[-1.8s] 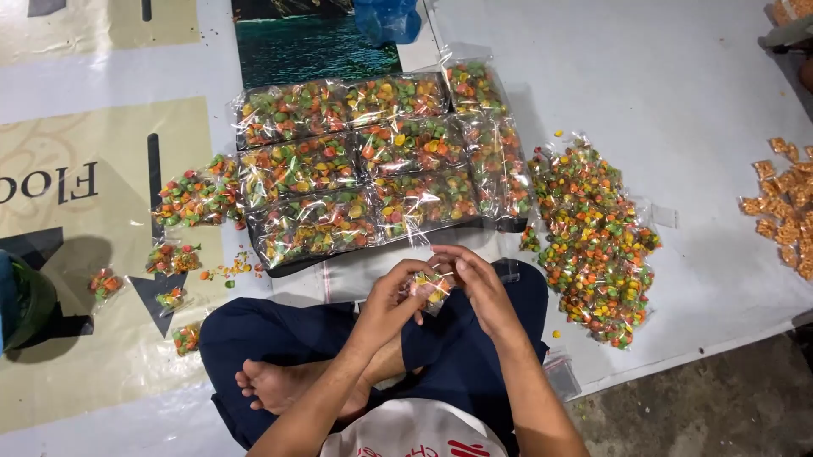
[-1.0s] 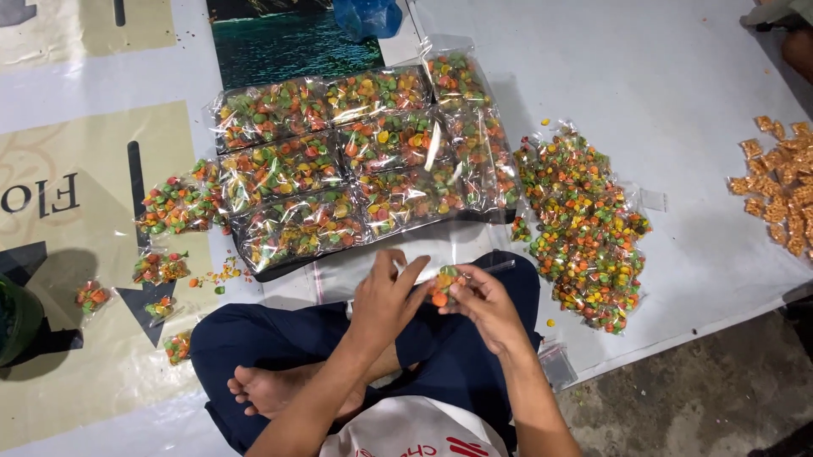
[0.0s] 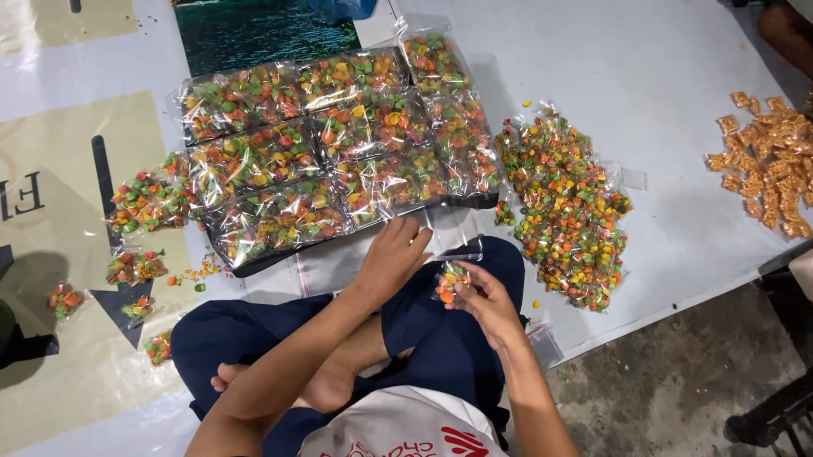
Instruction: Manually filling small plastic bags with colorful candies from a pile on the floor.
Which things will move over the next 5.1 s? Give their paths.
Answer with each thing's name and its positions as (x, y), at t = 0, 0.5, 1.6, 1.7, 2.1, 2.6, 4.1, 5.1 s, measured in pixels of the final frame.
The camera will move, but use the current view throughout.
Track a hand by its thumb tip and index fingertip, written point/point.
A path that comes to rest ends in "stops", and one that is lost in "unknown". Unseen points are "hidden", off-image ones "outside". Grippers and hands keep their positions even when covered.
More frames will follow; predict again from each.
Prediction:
large clear plastic bag: (422, 190) (418, 183) (420, 142) (423, 139) (427, 139) (427, 159) (422, 150) (433, 158)
small packet of colorful candies: (452, 283) (452, 281) hidden hidden hidden (428, 226) hidden hidden
left hand: (428, 252)/(426, 236) (411, 239)/(410, 233) (435, 188)/(433, 194) (434, 181)/(433, 186) (421, 184)/(426, 184) (397, 177)/(410, 164) (422, 191)/(423, 188) (443, 211)/(442, 212)
right hand: (454, 286)/(455, 263) (455, 284)/(457, 258) (440, 202)/(439, 187) (429, 198)/(428, 178) (430, 191)/(429, 192) (429, 238)/(420, 222) (416, 117)/(416, 124) (418, 124)/(418, 95)

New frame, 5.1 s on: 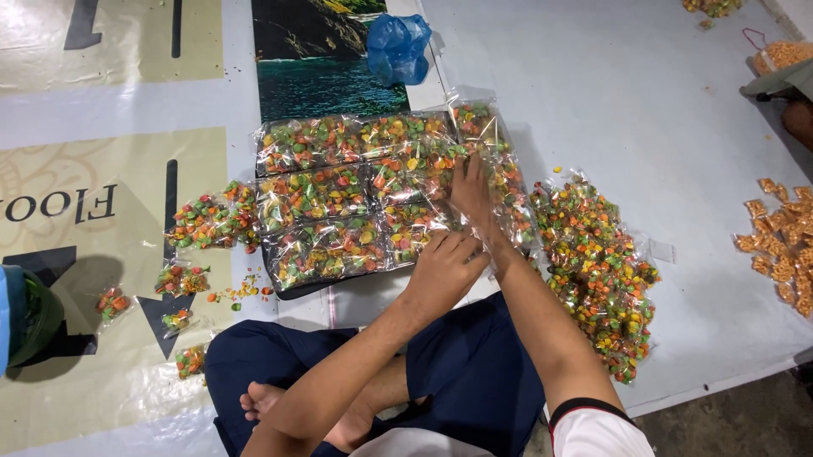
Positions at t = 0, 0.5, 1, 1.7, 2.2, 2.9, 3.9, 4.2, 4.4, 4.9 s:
large clear plastic bag: (473, 209) (477, 211) (475, 202) (483, 210) (469, 202) (453, 194) (451, 195) (457, 202) (456, 199) (460, 209)
small packet of colorful candies: hidden hidden hidden hidden hidden (244, 231) (224, 241) (215, 251) (211, 259) (231, 268)
left hand: (484, 257)/(483, 258) (493, 269)/(481, 258) (450, 166)/(458, 154) (456, 174)/(457, 159) (410, 199)/(419, 189) (260, 242)/(237, 230) (211, 242)/(219, 230) (209, 248)/(211, 242) (205, 257)/(206, 252) (242, 264)/(229, 257)
right hand: (457, 178)/(460, 153) (459, 171)/(460, 145) (446, 189)/(454, 163) (452, 201)/(454, 179) (447, 205)/(450, 181) (449, 232)/(441, 214) (449, 238)/(445, 215) (448, 236)/(445, 219) (450, 241)/(447, 224) (454, 242)/(449, 222)

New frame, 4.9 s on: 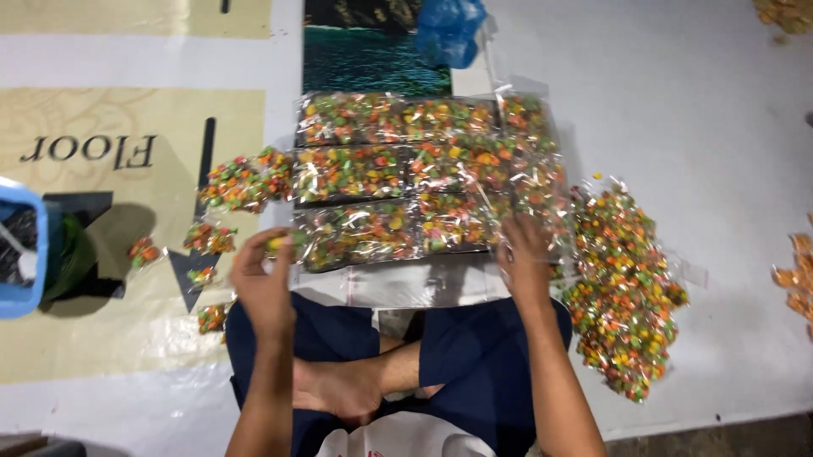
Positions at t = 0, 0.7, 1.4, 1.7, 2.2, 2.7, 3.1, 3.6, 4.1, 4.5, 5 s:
large clear plastic bag: (514, 209) (531, 208) (531, 208) (531, 208) (531, 208) (535, 197) (539, 194) (526, 190) (528, 199) (529, 201) (531, 194)
small packet of colorful candies: (285, 242) (495, 290) (509, 288) (510, 288) (518, 289) (556, 284) (578, 294) (558, 256) (569, 256) (545, 252) hidden
left hand: (295, 240)/(284, 232) (495, 275)/(482, 266) (499, 267)/(511, 259) (499, 268)/(504, 265) (517, 278)/(516, 269) (568, 258)/(543, 225) (538, 232)/(539, 230) (560, 240)/(539, 234) (506, 249)/(495, 257) (488, 251)/(491, 234) (494, 246)/(508, 224)
right hand: (503, 242)/(501, 221) (525, 270)/(508, 259) (529, 276)/(529, 270) (532, 283)/(519, 283) (527, 295)/(527, 274) (560, 298)/(566, 278) (579, 311)/(589, 294) (559, 272)/(566, 252) (576, 270)/(579, 251) (551, 265)/(552, 246) (542, 218)/(542, 212)

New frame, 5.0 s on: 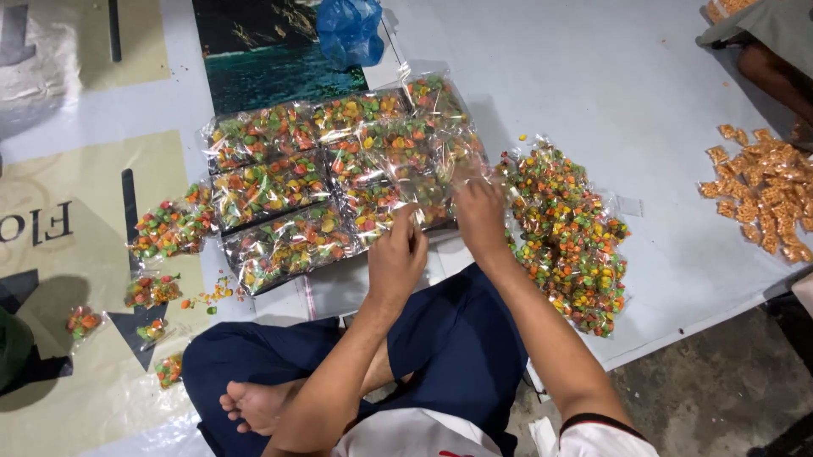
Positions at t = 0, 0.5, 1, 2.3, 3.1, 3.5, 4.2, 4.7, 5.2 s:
large clear plastic bag: (442, 175) (439, 178) (438, 178) (439, 180) (441, 183) (438, 182) (447, 183) (437, 195) (443, 195)
left hand: (413, 232)/(419, 207) (425, 221)/(432, 218) (431, 226)/(440, 224) (432, 231)/(442, 230) (431, 232)/(436, 227) (428, 231)/(435, 226) (424, 232)/(429, 227) (406, 257)/(414, 252) (190, 280)/(198, 267)
right hand: (461, 196)/(458, 190) (409, 149)/(421, 156) (440, 137)/(438, 120) (443, 138)/(444, 129) (433, 171)/(434, 149) (441, 171)/(434, 155) (432, 171)/(433, 149) (434, 261)/(419, 231) (422, 283)/(412, 257)

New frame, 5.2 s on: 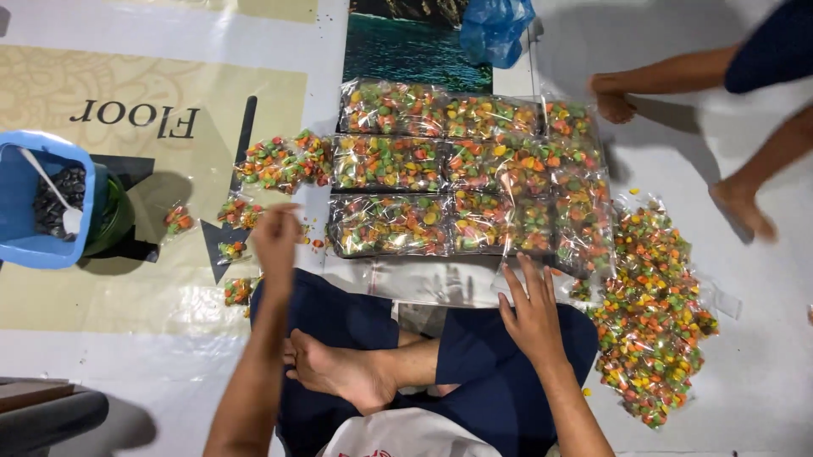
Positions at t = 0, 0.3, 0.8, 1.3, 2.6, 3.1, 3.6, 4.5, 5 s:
small packet of colorful candies: hidden hidden hidden (277, 156) (537, 280) (550, 249) (552, 223) (528, 172) (533, 156)
left hand: (289, 216)/(300, 207) (288, 192)/(277, 177) (302, 175)/(300, 161) (283, 160)/(276, 150) (542, 280)/(535, 252) (521, 258)/(531, 253) (521, 256)/(544, 234) (530, 241)/(527, 228) (529, 242)/(521, 241)
right hand: (501, 293)/(503, 266) (500, 293)/(502, 264) (497, 289)/(497, 260) (498, 288)/(496, 258) (535, 282)/(533, 271) (559, 246)/(565, 228) (550, 227)/(562, 212) (523, 169)/(515, 167) (513, 173)/(519, 160)

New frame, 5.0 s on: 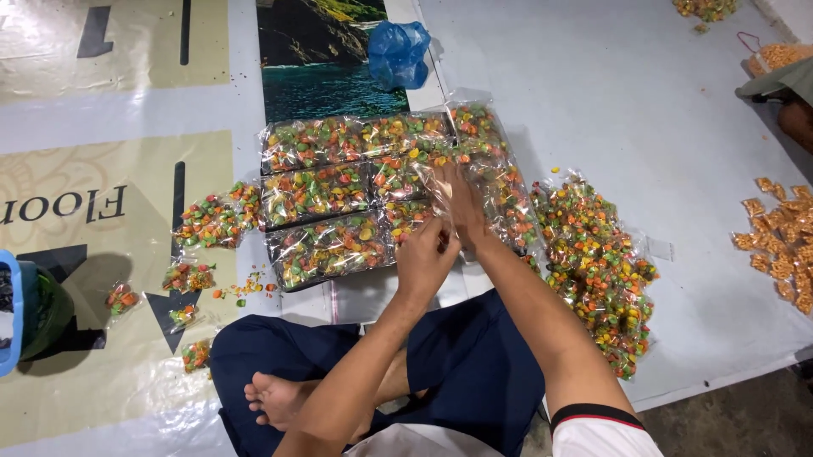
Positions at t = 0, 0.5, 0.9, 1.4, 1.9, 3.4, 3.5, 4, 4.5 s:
small packet of colorful candies: hidden hidden hidden hidden hidden (193, 239) (196, 241) (273, 249) (426, 261)
left hand: (453, 240)/(445, 241) (449, 245)/(444, 247) (446, 252)/(443, 254) (437, 264)/(433, 265) (220, 242)/(220, 241) (200, 239)/(180, 235) (191, 239)/(180, 237) (262, 250)/(258, 231) (421, 251)/(427, 243)
right hand: (427, 184)/(433, 171) (438, 194)/(425, 167) (417, 208)/(407, 170) (463, 250)/(453, 224) (447, 275)/(440, 260) (442, 272)/(431, 253) (442, 271)/(432, 253) (443, 280)/(434, 244) (441, 278)/(438, 251)

